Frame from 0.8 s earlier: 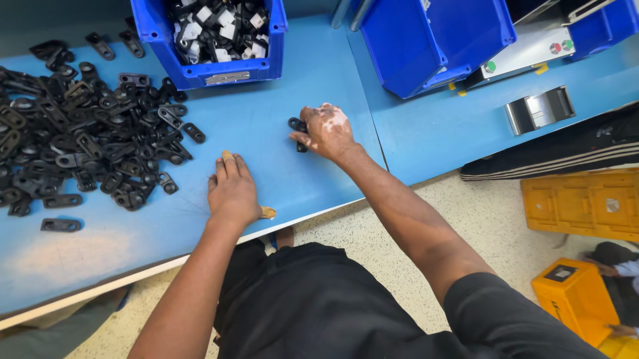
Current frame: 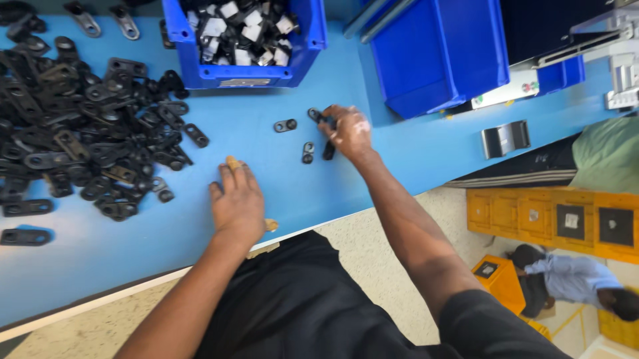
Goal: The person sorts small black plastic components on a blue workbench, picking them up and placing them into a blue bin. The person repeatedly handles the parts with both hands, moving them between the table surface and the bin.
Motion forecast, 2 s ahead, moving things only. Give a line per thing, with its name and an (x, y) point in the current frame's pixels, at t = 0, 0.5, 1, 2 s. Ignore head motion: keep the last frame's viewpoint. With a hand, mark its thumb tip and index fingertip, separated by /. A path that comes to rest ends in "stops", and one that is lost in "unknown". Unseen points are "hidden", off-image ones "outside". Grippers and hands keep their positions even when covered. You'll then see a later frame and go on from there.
black plastic link piece: (318, 117) (332, 125) (332, 125) hidden
black plastic link piece: (329, 149) (341, 155) (344, 144) hidden
black plastic link piece: hidden hidden (334, 185) (382, 118)
left hand: (267, 223)/(239, 167) (271, 235)/(241, 172) (277, 229)/(243, 164) (283, 198)/(253, 126)
right hand: (321, 129)/(329, 113) (330, 163)/(335, 148) (322, 182)/(322, 166) (412, 104)/(375, 94)

